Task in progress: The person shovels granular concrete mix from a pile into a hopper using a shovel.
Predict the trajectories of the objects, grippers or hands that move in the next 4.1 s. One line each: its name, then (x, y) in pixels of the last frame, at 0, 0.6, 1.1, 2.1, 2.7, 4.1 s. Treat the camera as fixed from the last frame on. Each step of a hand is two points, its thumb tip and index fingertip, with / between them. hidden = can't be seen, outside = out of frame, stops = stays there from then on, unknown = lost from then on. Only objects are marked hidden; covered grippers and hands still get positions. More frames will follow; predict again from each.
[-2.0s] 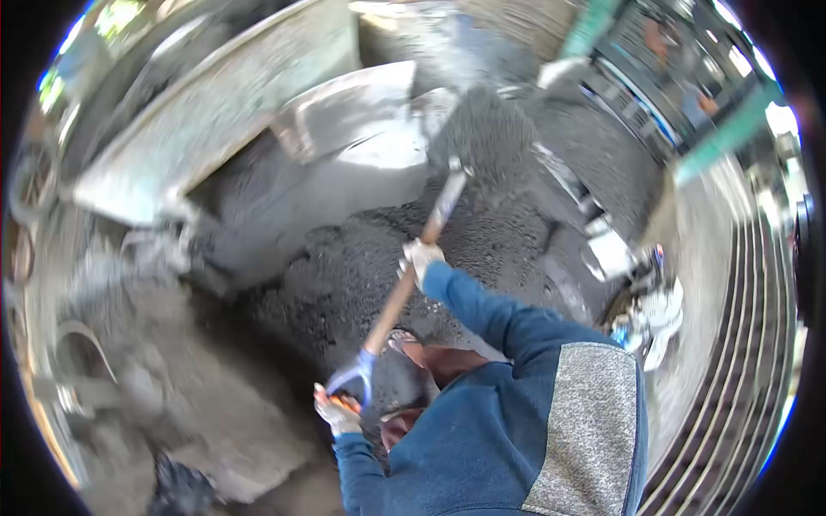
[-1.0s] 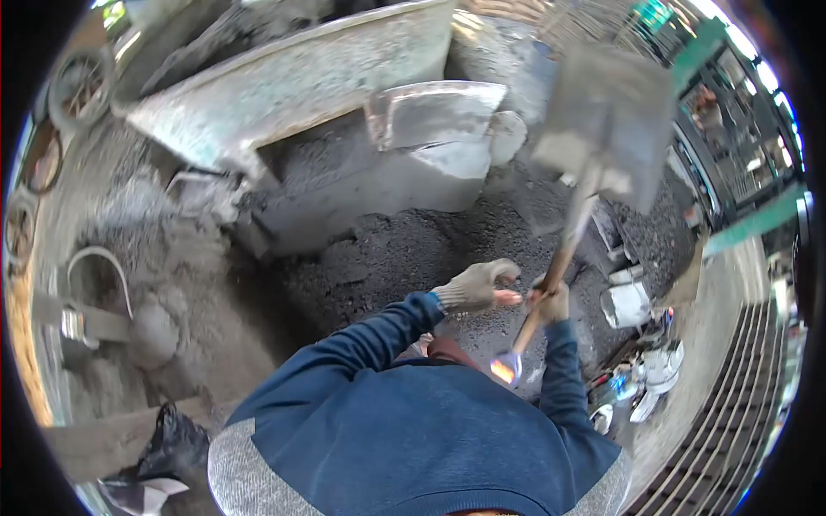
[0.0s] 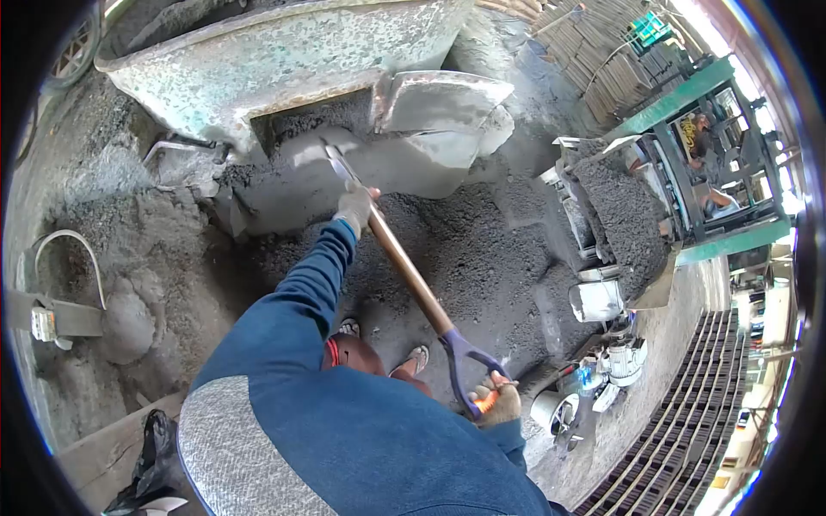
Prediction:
wooden shovel with blue D-grip: (398, 255) (385, 244) (401, 255) (548, 339) (601, 297) (575, 358)
left hand: (375, 190)/(373, 196) (351, 171)/(356, 178) (390, 195)/(386, 198) (589, 347)/(581, 348) (627, 290)/(625, 289) (606, 361)/(605, 357)
right hand: (499, 369)/(499, 377) (476, 350)/(475, 354) (481, 377)/(481, 385) (462, 464)/(464, 461) (543, 425)/(540, 425) (479, 487)/(479, 486)

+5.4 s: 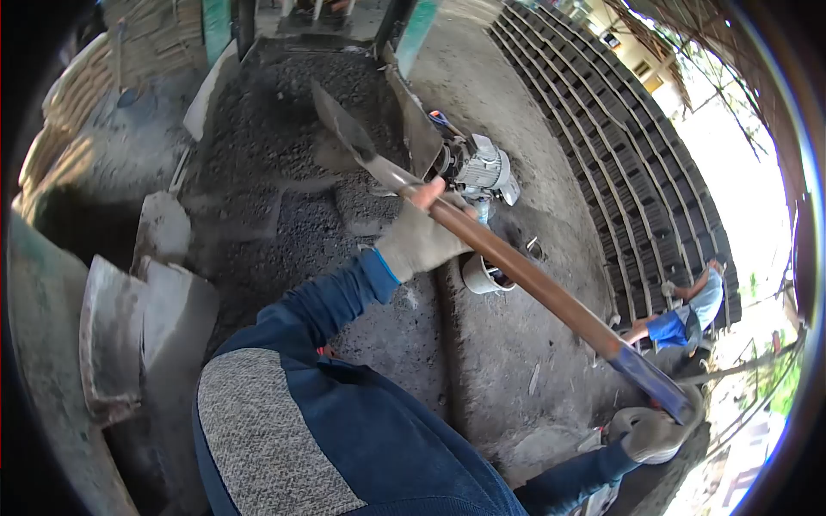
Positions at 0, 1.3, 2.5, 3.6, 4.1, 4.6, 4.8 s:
wooden shovel with blue D-grip: (480, 239) (387, 208) outside outside outside outside (417, 488)
left hand: (432, 177)/(457, 200) (374, 166)/(372, 179) (300, 503)/(304, 503) (253, 513)/(257, 506) outside outside (517, 493)/(509, 486)
right hand: (675, 396)/(685, 388) (522, 299)/(525, 296) outside outside outside (335, 512)/(333, 511) (404, 485)/(410, 484)

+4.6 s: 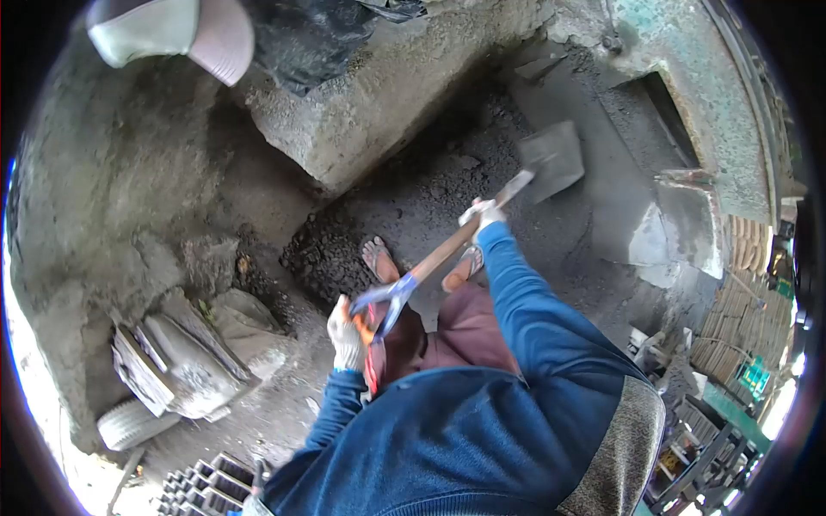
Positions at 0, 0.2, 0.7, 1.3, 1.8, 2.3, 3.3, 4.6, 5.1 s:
wooden shovel with blue D-grip: (454, 241) (390, 279) (406, 207) (520, 259) (679, 377) (546, 261) (459, 242) (649, 365) (620, 255)
left hand: (341, 302)/(353, 315) (297, 375)/(313, 372) (331, 261)/(337, 269) (393, 246)/(394, 267) (664, 373)/(663, 358) (420, 249)/(417, 259) (359, 266)/(359, 278) (587, 333)/(597, 328) (604, 360)/(633, 346)
right hand: (479, 204)/(478, 201) (390, 261)/(385, 267) (404, 189)/(404, 192) (523, 244)/(529, 248) (683, 381)/(681, 376) (564, 249)/(563, 250) (460, 230)/(457, 231) (655, 364)/(654, 364) (599, 219)/(592, 222)

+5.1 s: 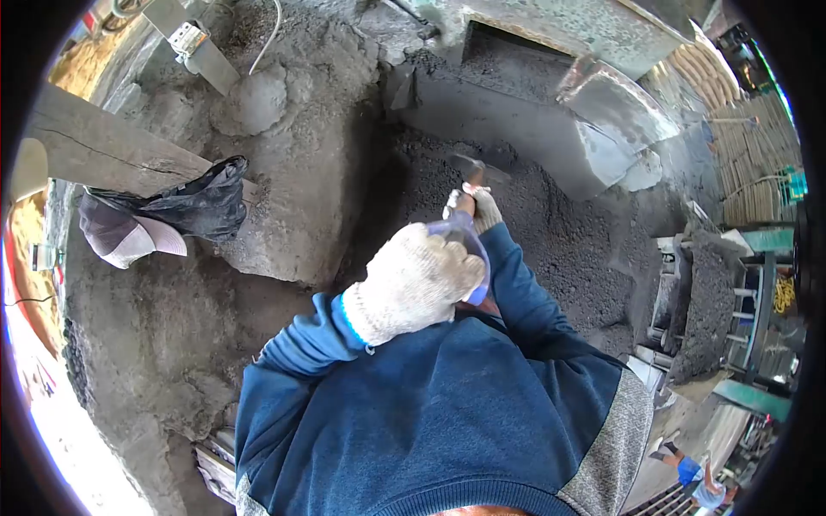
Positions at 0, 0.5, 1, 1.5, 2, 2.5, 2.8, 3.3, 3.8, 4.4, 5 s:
wooden shovel with blue D-grip: (466, 206) (435, 120) (406, 185) (374, 220) (374, 330) (383, 264) (395, 279) (489, 298) (720, 232) (662, 322) (575, 326)
left hand: (451, 301)/(467, 276) (451, 139)/(452, 135) (417, 281)/(414, 278) (364, 303)/(360, 296) (340, 441)/(357, 435) (352, 341)/(364, 340) (335, 372)/(347, 375) (359, 350)/(372, 367) (679, 183)/(666, 190) (532, 293)/(543, 281) (549, 288)/(566, 258)
right hand: (466, 186)/(463, 193) (429, 123)/(428, 126) (401, 206)/(403, 208) (377, 209)/(380, 209) (361, 329)/(358, 335) (379, 253)/(380, 254) (391, 274)/(390, 277) (483, 288)/(481, 290) (730, 227)/(728, 230) (672, 314)/(668, 312) (583, 345)/(580, 340)

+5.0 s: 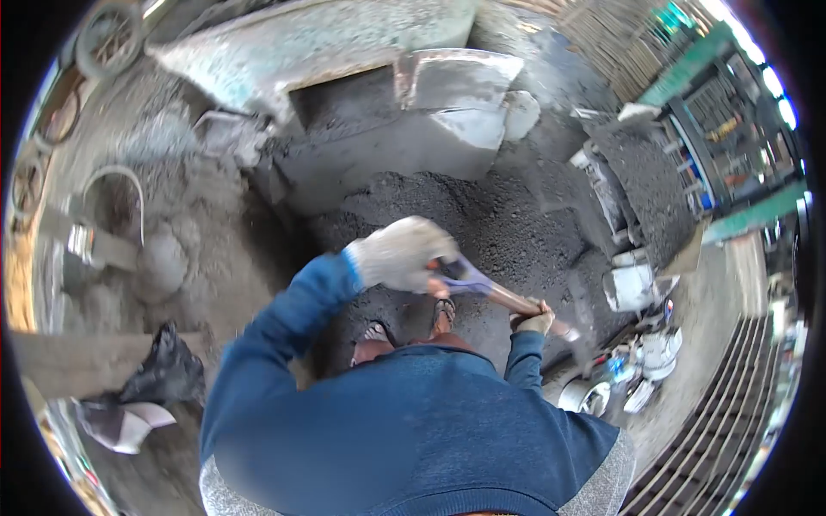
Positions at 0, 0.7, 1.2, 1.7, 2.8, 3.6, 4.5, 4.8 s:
wooden shovel with blue D-grip: (512, 301) (552, 348) (569, 369) (530, 331) (446, 289) (489, 313) (611, 284) (627, 248)
left hand: (444, 296)/(446, 260) (716, 354)/(722, 346) (727, 356)/(729, 352) (454, 218)/(461, 216) (442, 253)/(440, 246) (526, 270)/(520, 272) (652, 276)/(648, 275) (657, 243)/(657, 239)
right hand: (543, 304)/(538, 301) (557, 337)/(553, 332) (575, 346)/(571, 342) (548, 344)/(544, 345) (558, 399)/(557, 391) (507, 391)/(504, 395) (521, 427)/(518, 425) (574, 382)/(571, 379)

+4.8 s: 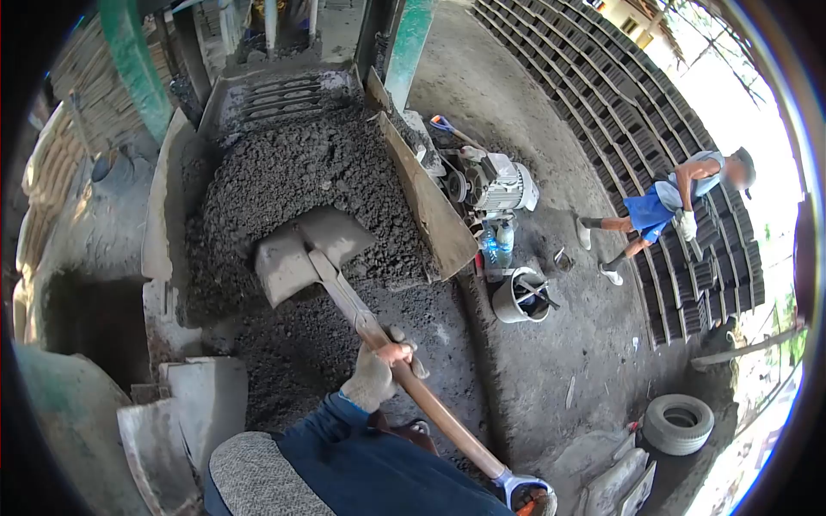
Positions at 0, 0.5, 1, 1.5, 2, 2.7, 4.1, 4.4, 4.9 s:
wooden shovel with blue D-grip: (387, 355) (358, 309) (415, 402) (454, 432) (406, 336) (562, 467) (416, 466) outside outside
left hand: (406, 351)/(398, 340) (329, 216)/(326, 233) (443, 403)/(436, 406) (481, 431)/(476, 431) (380, 230)/(373, 235) (526, 430)/(558, 444) (357, 460)/(367, 467) (352, 514)/(361, 515) outside
right hand: (527, 476)/(523, 480) (486, 450)/(479, 450) (498, 502)/(492, 497) outside (472, 455)/(470, 455) (719, 494)/(726, 483) (530, 414)/(528, 403) outside unknown

